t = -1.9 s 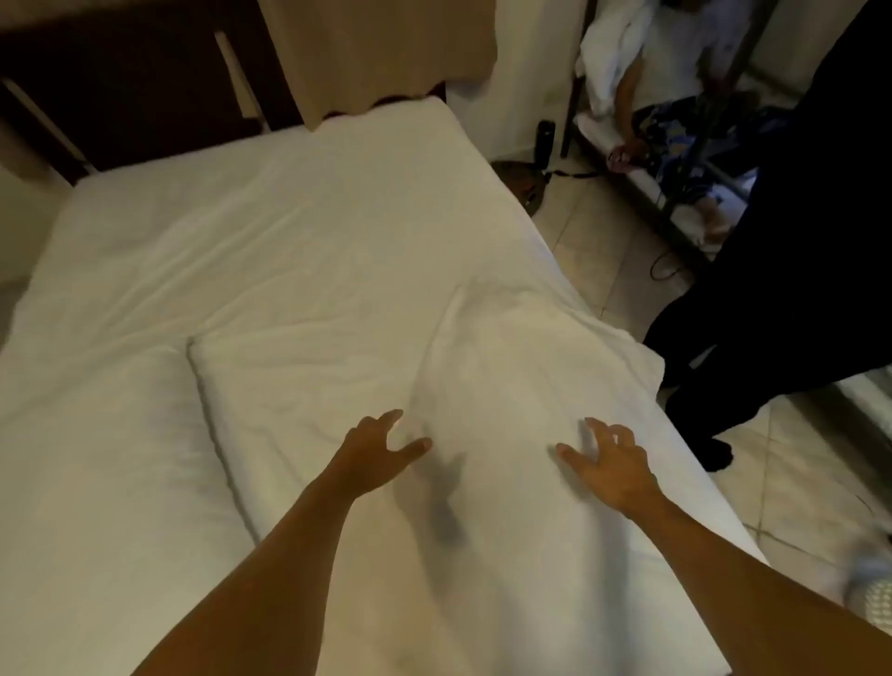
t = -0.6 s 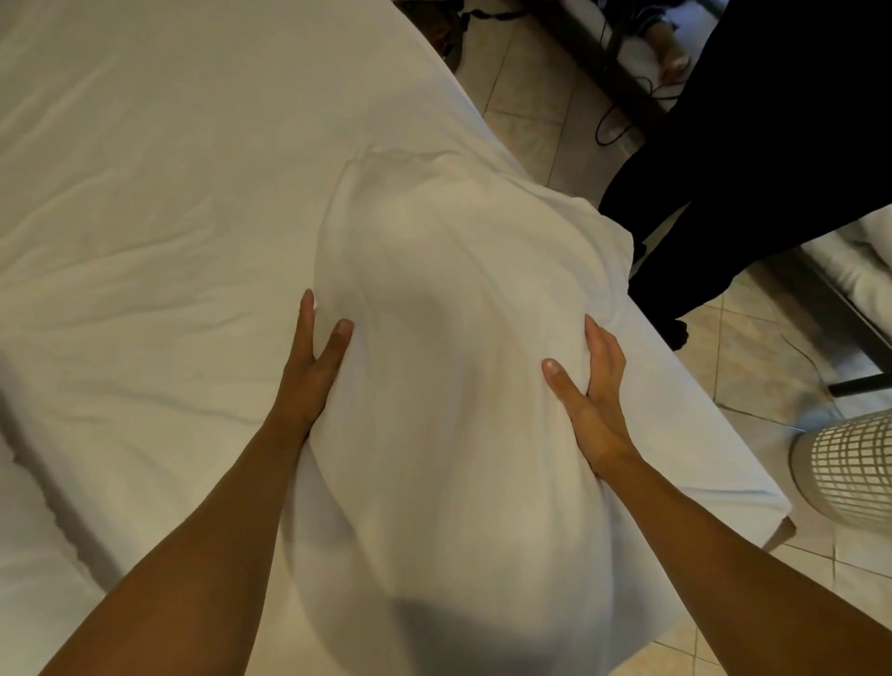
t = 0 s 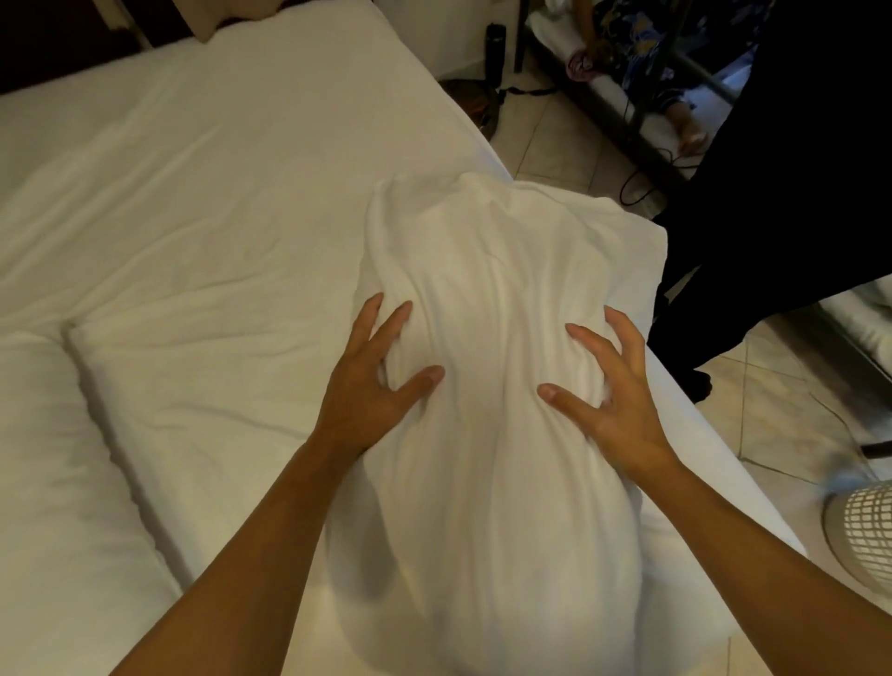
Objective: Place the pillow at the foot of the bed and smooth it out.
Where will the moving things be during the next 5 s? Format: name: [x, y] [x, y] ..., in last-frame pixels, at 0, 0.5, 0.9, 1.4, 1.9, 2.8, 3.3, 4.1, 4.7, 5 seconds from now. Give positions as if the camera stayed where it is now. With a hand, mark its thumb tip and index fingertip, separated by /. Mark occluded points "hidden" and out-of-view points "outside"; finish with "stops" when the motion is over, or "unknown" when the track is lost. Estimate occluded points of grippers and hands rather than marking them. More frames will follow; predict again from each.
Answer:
white pillow in loose wrinkled case: [502, 425] [266, 358] hidden hidden hidden hidden hidden hidden hidden hidden
left hand: [440, 366]/[405, 300] [32, 188]/outside unknown
right hand: [545, 390]/[564, 330] [393, 167]/outside unknown

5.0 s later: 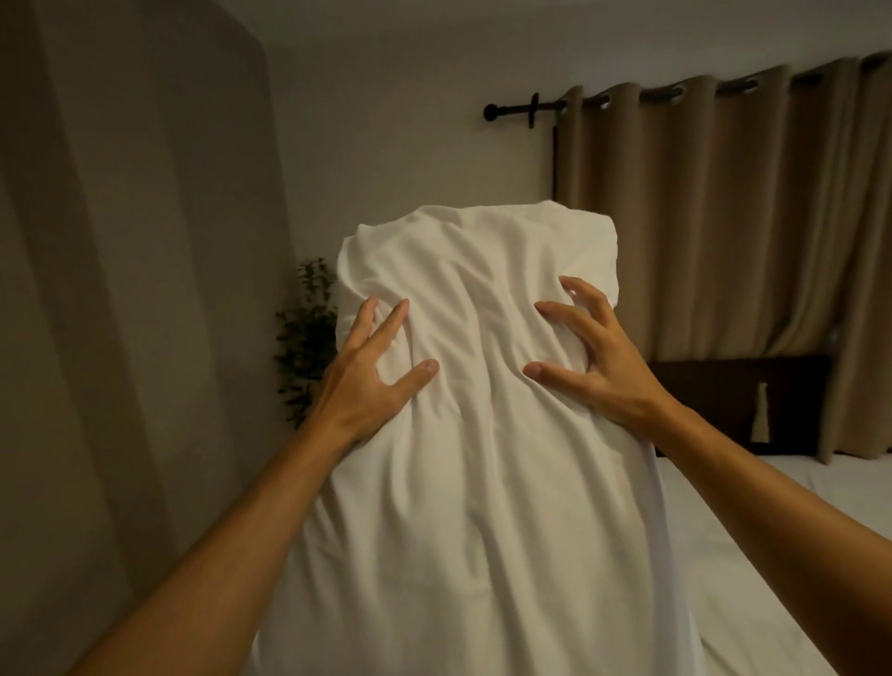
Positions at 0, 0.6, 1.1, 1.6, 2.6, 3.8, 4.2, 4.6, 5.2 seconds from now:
white pillow in loose wrinkled case: [481, 446] [565, 351] [594, 326] [615, 309] [698, 303] [785, 300] [853, 331] [876, 376] [882, 439]
left hand: [435, 362]/[404, 296] [542, 301]/[531, 266] [580, 294]/[574, 268] [615, 285]/[618, 264] [710, 287]/[719, 269] [803, 289]/[817, 272] [867, 317]/[880, 301] [885, 361]/outside [888, 419]/outside
right hand: [530, 369]/[534, 308] [597, 307]/[609, 274] [621, 295]/[631, 272] [643, 288]/[661, 269] [735, 290]/[755, 274] [818, 288]/[846, 277] outside outside outside

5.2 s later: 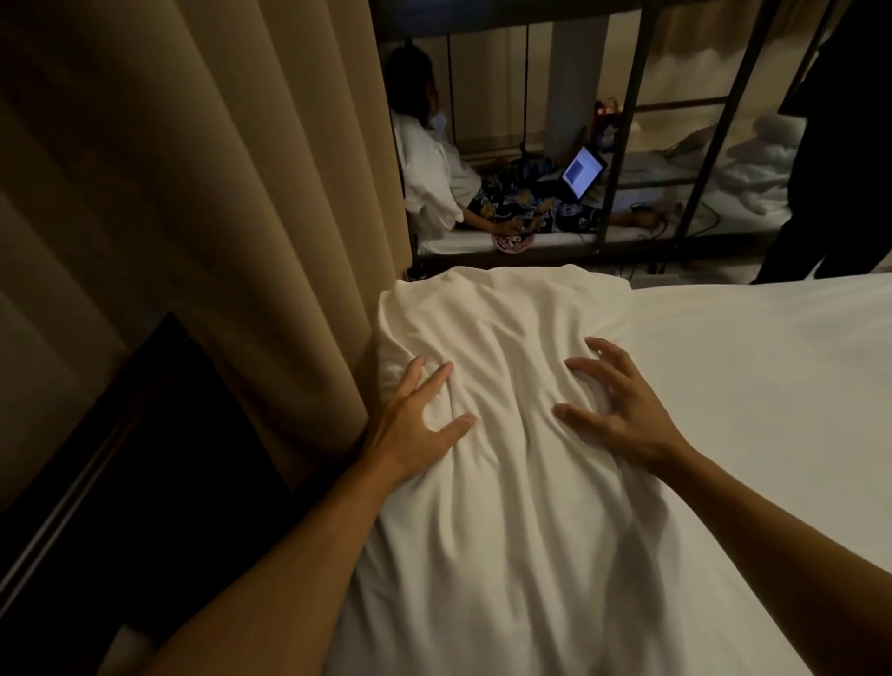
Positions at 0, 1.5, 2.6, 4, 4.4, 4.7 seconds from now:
white pillow in loose wrinkled case: [513, 474] [489, 451] [494, 469] stops
left hand: [472, 414]/[448, 360] [449, 398]/[426, 364] [449, 392]/[439, 368] [472, 506]/[460, 460] [428, 504]/[408, 468] [440, 438]/[425, 403]
right hand: [559, 410]/[564, 365] [521, 387]/[525, 358] [534, 388]/[548, 366] [507, 494]/[515, 449] [551, 515]/[563, 466] [526, 439]/[535, 401]

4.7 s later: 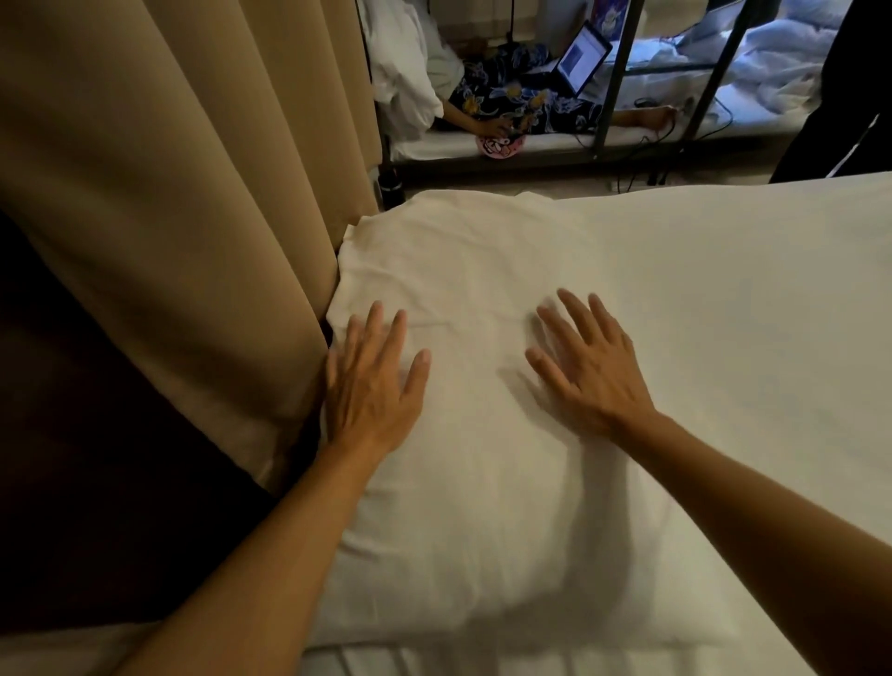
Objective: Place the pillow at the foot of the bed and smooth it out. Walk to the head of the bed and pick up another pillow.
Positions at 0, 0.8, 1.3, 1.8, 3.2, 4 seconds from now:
left hand: [422, 352]/[400, 311] [424, 295]/[407, 270] [443, 309]/[424, 269] [442, 360]/[418, 316] unknown
right hand: [534, 350]/[543, 305] [523, 295]/[529, 266] [509, 304]/[513, 265] [533, 362]/[536, 316] unknown

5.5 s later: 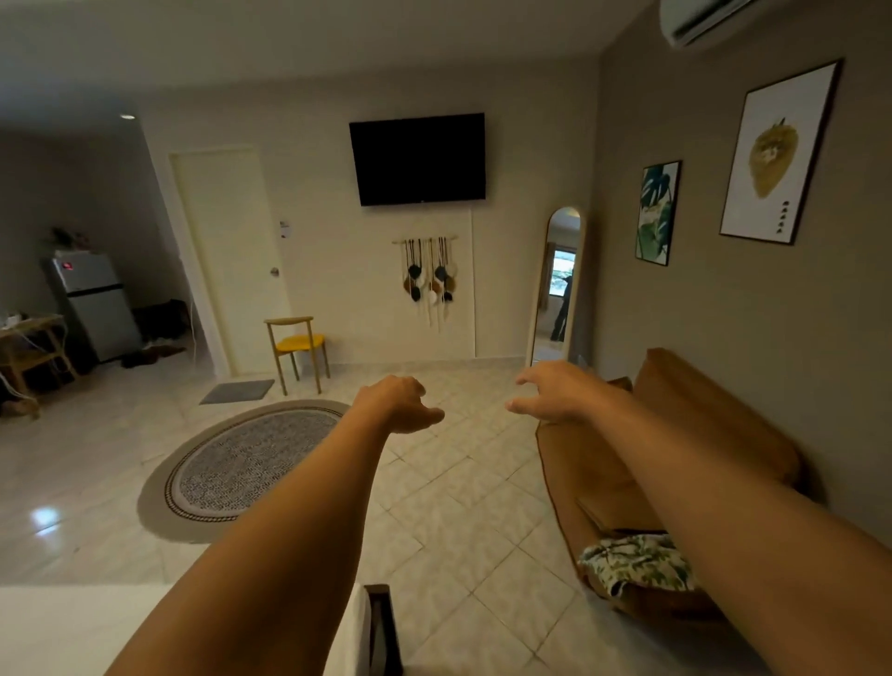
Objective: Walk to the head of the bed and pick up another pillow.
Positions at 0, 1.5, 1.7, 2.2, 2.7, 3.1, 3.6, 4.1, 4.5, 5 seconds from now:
left hand: [443, 411]/[421, 389] [408, 292]/[394, 288] [387, 291]/[373, 291] [319, 285]/[305, 285] [241, 291]/[220, 292] [191, 314]/[165, 318] [127, 355]/[97, 367] [77, 419]/[54, 441] [70, 478]/[59, 507] [74, 584]/[68, 630]
right hand: [503, 404]/[514, 380] [432, 284]/[434, 279] [407, 285]/[407, 280] [338, 278]/[336, 274] [258, 287]/[247, 285] [200, 309]/[181, 309] [133, 344]/[102, 349] [51, 416]/[9, 435] [17, 489]/outside outside

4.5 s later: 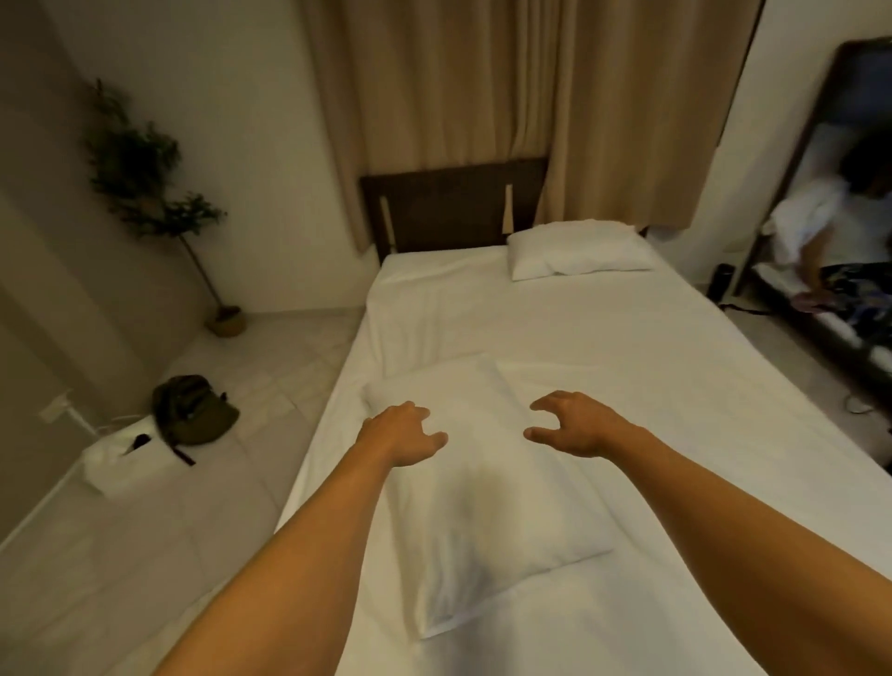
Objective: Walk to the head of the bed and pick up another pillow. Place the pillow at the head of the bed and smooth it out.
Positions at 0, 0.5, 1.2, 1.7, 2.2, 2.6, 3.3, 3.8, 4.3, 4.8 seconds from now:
smooth white pillow: [477, 481] [477, 481] [477, 481] [466, 476] [469, 473] [471, 484] [456, 450] [391, 378] [251, 375] outside
left hand: [447, 431]/[425, 405] [424, 433]/[405, 414] [431, 436]/[410, 421] [415, 433]/[389, 435] [436, 424]/[418, 402] [441, 440]/[425, 418] [421, 404]/[406, 381] [339, 331]/[315, 298] [150, 328]/[100, 280] outside
right hand: [524, 430]/[532, 404] [495, 415]/[503, 400] [501, 418]/[501, 408] [502, 414]/[504, 402] [490, 417]/[490, 398] [490, 435]/[494, 416] [464, 396]/[468, 374] [403, 317]/[406, 288] [259, 300]/[256, 257] outside

